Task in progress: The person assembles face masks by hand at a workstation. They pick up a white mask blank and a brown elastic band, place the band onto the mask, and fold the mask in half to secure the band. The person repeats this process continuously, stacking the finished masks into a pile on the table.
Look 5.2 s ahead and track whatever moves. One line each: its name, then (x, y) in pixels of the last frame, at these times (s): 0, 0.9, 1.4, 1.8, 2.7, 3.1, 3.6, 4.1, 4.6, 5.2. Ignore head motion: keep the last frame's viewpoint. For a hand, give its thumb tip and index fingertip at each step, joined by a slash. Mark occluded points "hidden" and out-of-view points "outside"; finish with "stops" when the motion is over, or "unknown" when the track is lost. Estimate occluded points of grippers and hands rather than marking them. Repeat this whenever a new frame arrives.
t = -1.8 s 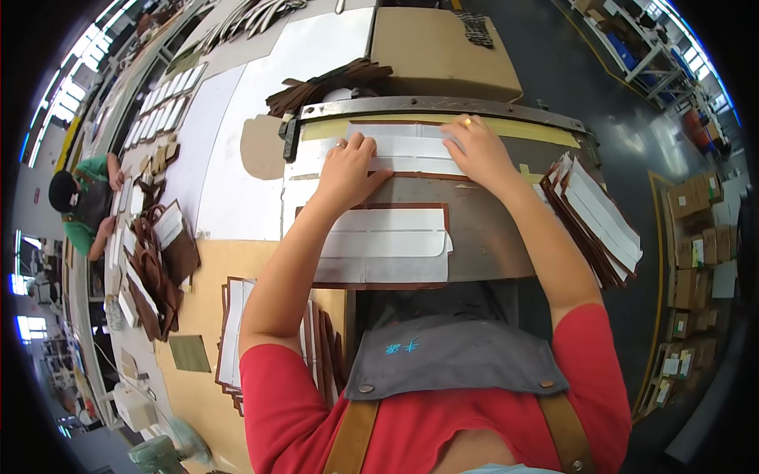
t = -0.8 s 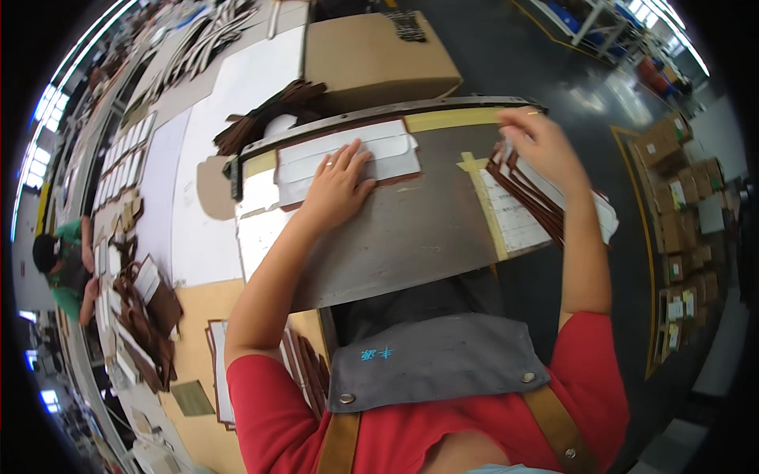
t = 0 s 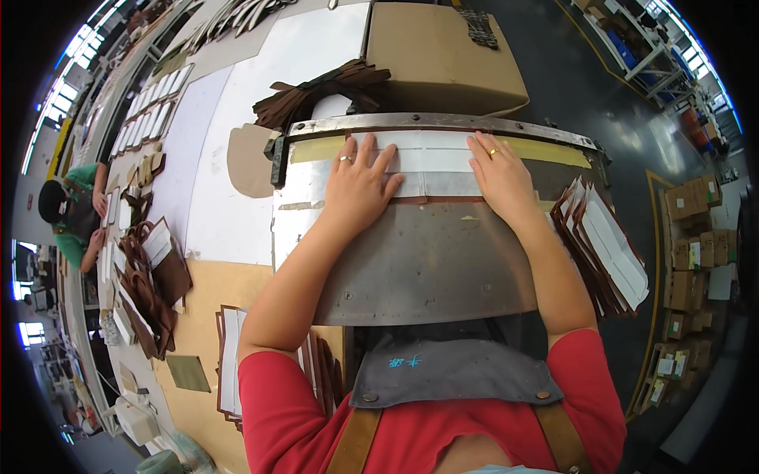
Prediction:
white panel with brown edging: (423, 166) (421, 171) (429, 172) (428, 188) (416, 167) stops
left hand: (398, 176)/(390, 146) (383, 173)/(380, 145) (366, 167)/(356, 149) (368, 153)/(355, 125) (397, 185)/(394, 159) (388, 177)/(382, 149) (386, 174)/(376, 143) (386, 178)/(385, 154) (392, 177)/(384, 154) (366, 162)/(359, 138)
right hand: (473, 161)/(472, 140) (475, 171)/(473, 153) (380, 155)/(373, 141) (404, 152)/(408, 146) (437, 221)/(439, 238) (460, 167)/(454, 150) (456, 172)/(449, 150) (459, 174)/(448, 153) (419, 146)/(409, 130) (386, 146)/(373, 136)

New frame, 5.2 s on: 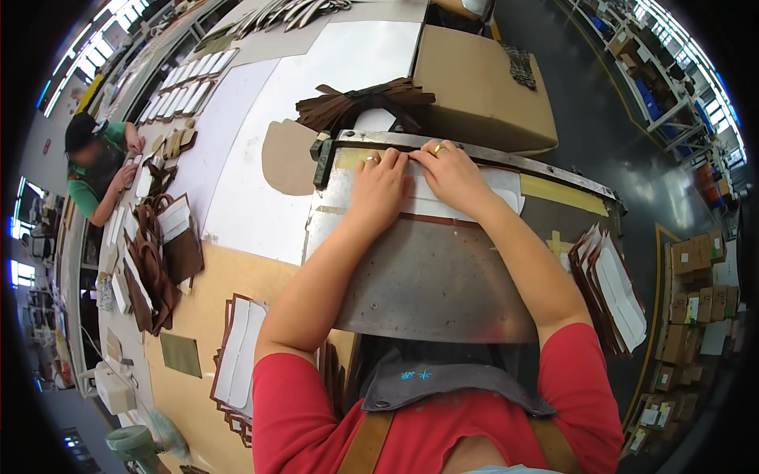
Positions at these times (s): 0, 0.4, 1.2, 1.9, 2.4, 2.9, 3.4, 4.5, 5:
white panel with brown edging: (455, 193) (451, 192) (497, 190) (617, 288) stops
stack of brown-edged white panels: (263, 361) (263, 361) (263, 361) (263, 361) (272, 365) (268, 371) (192, 436) (361, 312) (358, 312)
white panel with brown edging: hidden hidden hidden (248, 357) (248, 357) (252, 351) (135, 356) (442, 192) (456, 191)
white panel with brown edging: hidden hidden hidden hidden hidden hidden hidden (357, 254) (380, 236)
left hand: (406, 179)/(403, 155) (407, 178)/(398, 153) (386, 163)/(375, 144) (200, 320)/(186, 308) (231, 394)/(214, 390) (245, 397)/(206, 383) unknown
right hand: (427, 168)/(417, 156) (467, 175)/(467, 170) (570, 209)/(574, 212) (559, 289)/(562, 289) (416, 322)/(415, 317) (418, 329)/(419, 326) (427, 328)/(427, 325) (516, 180)/(519, 164) (529, 176)/(531, 160)

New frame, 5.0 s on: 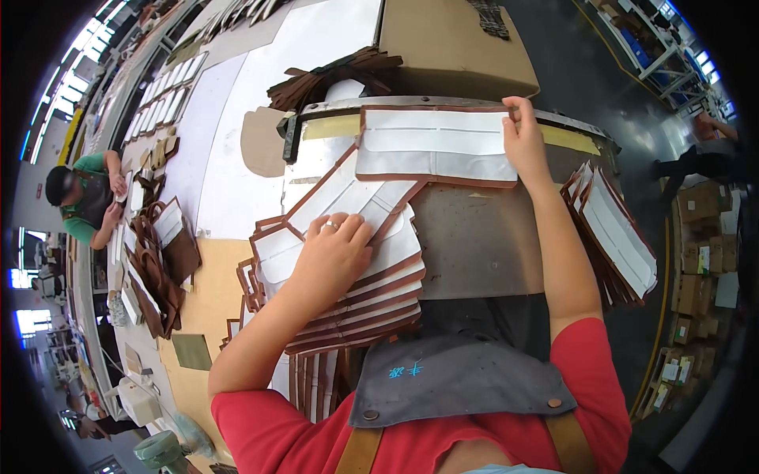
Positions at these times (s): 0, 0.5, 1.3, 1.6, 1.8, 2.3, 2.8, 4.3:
white panel with brown edging: (435, 146) (433, 146) (433, 148) (430, 149) (430, 151) (429, 153) (433, 151) (414, 152)
white panel with brown edging: (356, 199) (333, 228) stops
left hand: (365, 252)/(363, 233) (298, 280)/(296, 267) (404, 158)/(391, 126) (403, 158)/(392, 124) (402, 159)/(391, 126) (397, 161)/(388, 131) (380, 143)/(369, 110) (351, 127)/(349, 105)
right hand: (504, 118)/(505, 102) (501, 114)/(501, 100) (489, 142)/(488, 123) (483, 148)/(481, 130) (484, 150)/(480, 131) (490, 154)/(482, 133) (409, 127)/(401, 113) (498, 149)/(496, 132)

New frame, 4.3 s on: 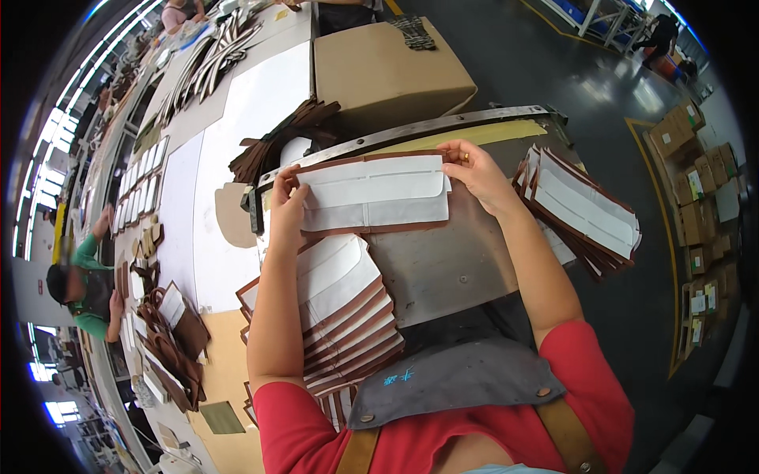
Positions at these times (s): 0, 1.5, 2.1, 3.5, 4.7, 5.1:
white panel with brown edging: (370, 192) (384, 190) (386, 180) (384, 181) (408, 207) (408, 208)
left hand: (305, 186)/(299, 166) (341, 192)/(337, 175) (353, 201)/(343, 176) (345, 187)/(324, 170) (452, 227)/(461, 202) (458, 232)/(467, 206)
right hand: (441, 168)/(436, 151) (454, 187)/(460, 195) (423, 174)/(416, 154) (375, 165)/(369, 157) (494, 214)/(493, 195) (491, 215)/(486, 197)

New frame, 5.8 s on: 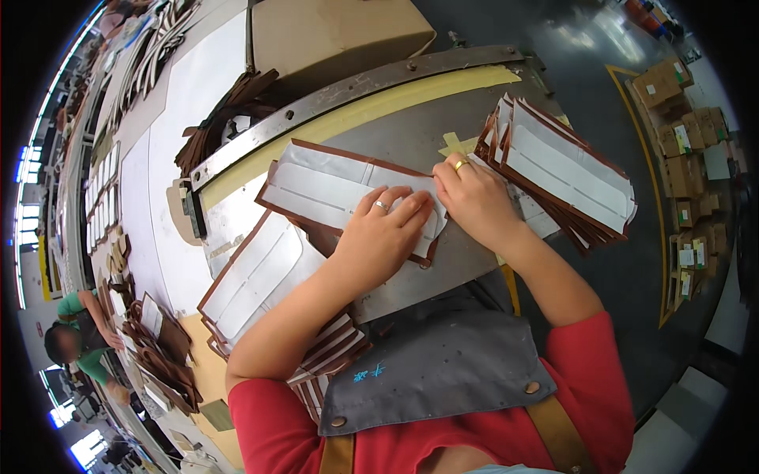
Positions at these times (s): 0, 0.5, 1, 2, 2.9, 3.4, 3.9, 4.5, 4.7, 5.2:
white panel with brown edging: (352, 201) (351, 204) (355, 204) (354, 206) (355, 205) (355, 202) (531, 131) (572, 165) stops
white panel with brown edging: (267, 278) (267, 278) (267, 278) (267, 278) (267, 278) (267, 278) (267, 278) (268, 277) (274, 264) (322, 156)
left hand: (409, 233)/(429, 204) (408, 237)/(422, 206) (391, 208)/(398, 168) (383, 211)/(420, 176) (386, 214)/(430, 180) (352, 196)/(357, 160) (252, 223)/(248, 196) (319, 288)/(319, 275) (337, 310)/(345, 290) (293, 178)/(274, 157)
right hand: (440, 179)/(444, 175) (426, 181)/(425, 177) (440, 188)/(429, 173) (456, 205)/(442, 186) (462, 213)/(452, 184) (430, 200)/(426, 176) (592, 146)/(583, 132) (303, 199)/(298, 179) (283, 182)/(275, 162) (383, 90)/(381, 75)

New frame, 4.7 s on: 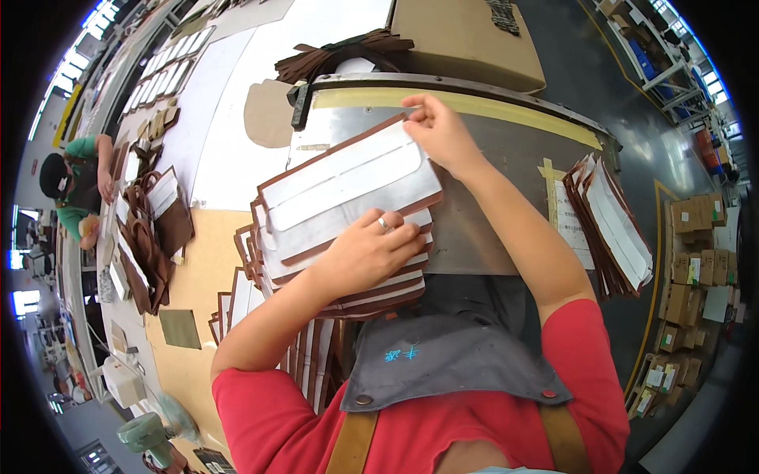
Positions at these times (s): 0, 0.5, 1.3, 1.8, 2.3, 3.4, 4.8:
white panel with brown edging: (350, 190) (444, 124) (437, 126) (437, 127) (441, 130) (457, 148) (451, 123)
left hand: (400, 254)/(421, 238) (411, 127)/(402, 102) (403, 131)/(395, 104) (399, 122)/(394, 107) (388, 119)/(382, 96) (398, 102)/(395, 84) (411, 130)/(411, 104)
right hand: (408, 123)/(407, 105) (511, 105)/(514, 93) (490, 134)/(490, 116) (493, 135)/(491, 117) (408, 106)/(400, 94) (406, 92)/(408, 90) (488, 131)/(486, 112)

